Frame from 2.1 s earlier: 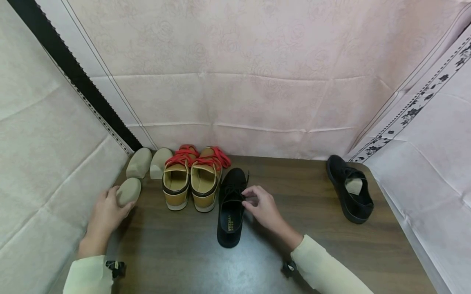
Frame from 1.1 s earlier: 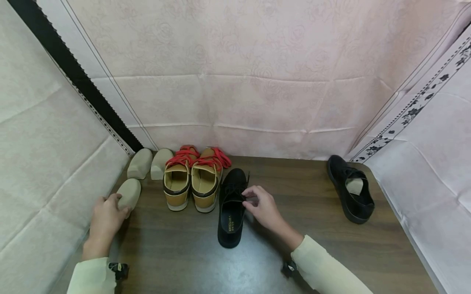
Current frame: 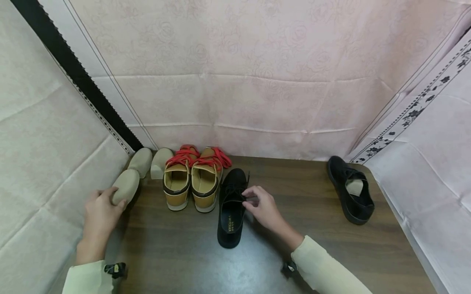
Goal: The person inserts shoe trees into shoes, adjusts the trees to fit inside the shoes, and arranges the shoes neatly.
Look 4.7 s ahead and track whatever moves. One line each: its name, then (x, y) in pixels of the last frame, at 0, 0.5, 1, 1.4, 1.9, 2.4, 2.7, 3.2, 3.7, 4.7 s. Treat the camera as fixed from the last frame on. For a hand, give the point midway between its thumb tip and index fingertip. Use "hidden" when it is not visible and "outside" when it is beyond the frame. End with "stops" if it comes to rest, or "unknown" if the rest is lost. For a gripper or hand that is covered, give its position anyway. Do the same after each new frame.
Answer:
beige shoe tree: (125, 186) (128, 179) (139, 174) (151, 172) (167, 176) (178, 180) (184, 183) (195, 190) (202, 197) (214, 211)
left hand: (118, 195) (121, 187) (131, 182) (141, 180) (156, 183) (167, 185) (172, 187) (184, 192) (193, 197) (205, 211)

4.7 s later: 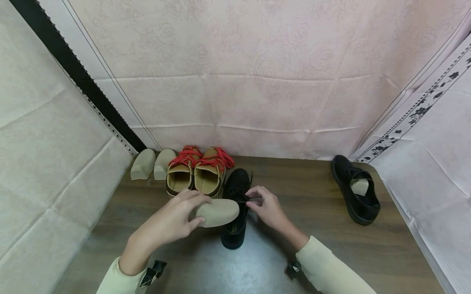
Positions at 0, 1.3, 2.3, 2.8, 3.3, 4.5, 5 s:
beige shoe tree: (216, 212) (228, 217) (232, 217) (233, 217) (233, 218) (236, 215) (237, 213)
left hand: (208, 212) (224, 218) (232, 221) (235, 222) (232, 220) (239, 211) (239, 209)

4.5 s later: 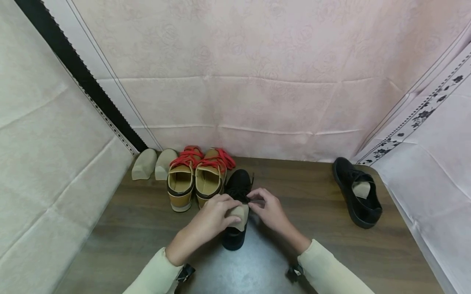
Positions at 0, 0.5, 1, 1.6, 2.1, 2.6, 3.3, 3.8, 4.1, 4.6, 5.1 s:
left hand: (240, 213) (240, 211) (240, 209) (238, 208) (236, 207) (236, 207) (238, 206) (239, 205) stops

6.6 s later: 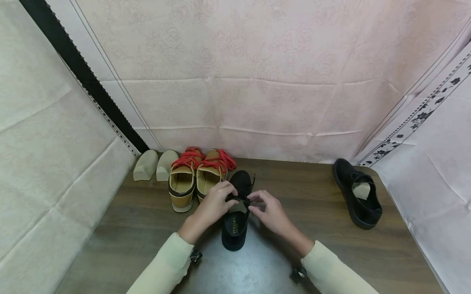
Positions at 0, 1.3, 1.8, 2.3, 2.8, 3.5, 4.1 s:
beige shoe tree: (238, 207) (237, 206) (237, 206) (238, 206) (243, 207) (258, 207) (273, 205)
black lace-up shoe: (236, 210) (237, 210) (237, 210) (238, 210) (243, 211) (257, 211) (272, 209)
left hand: (236, 200) (228, 193) (223, 193) (223, 196) (230, 201) (241, 203) (247, 204)
right hand: (246, 203) (228, 239) (233, 238) (236, 238) (243, 238) (260, 237) (275, 235)

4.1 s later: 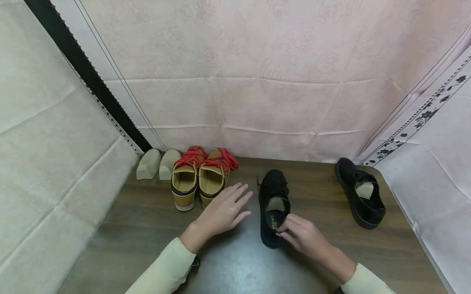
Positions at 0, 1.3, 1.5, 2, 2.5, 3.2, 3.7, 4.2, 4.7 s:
beige shoe tree: (275, 204) (297, 199) (301, 197) (310, 195) (317, 192) (329, 190) (334, 188) (336, 187) (338, 188)
black lace-up shoe: (274, 208) (296, 203) (299, 202) (308, 199) (314, 197) (325, 194) (330, 192) (333, 192) (334, 192)
left hand: (249, 203) (264, 210) unknown
right hand: (277, 234) (300, 227) (304, 225) (314, 220) (322, 218) (333, 213) (339, 212) (345, 211) (349, 211)

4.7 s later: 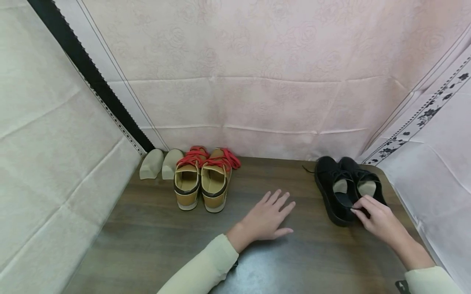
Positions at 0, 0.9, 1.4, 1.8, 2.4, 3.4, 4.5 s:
right hand: (351, 210) (352, 211) (342, 207) (328, 207) (315, 204) (298, 202) (264, 202)

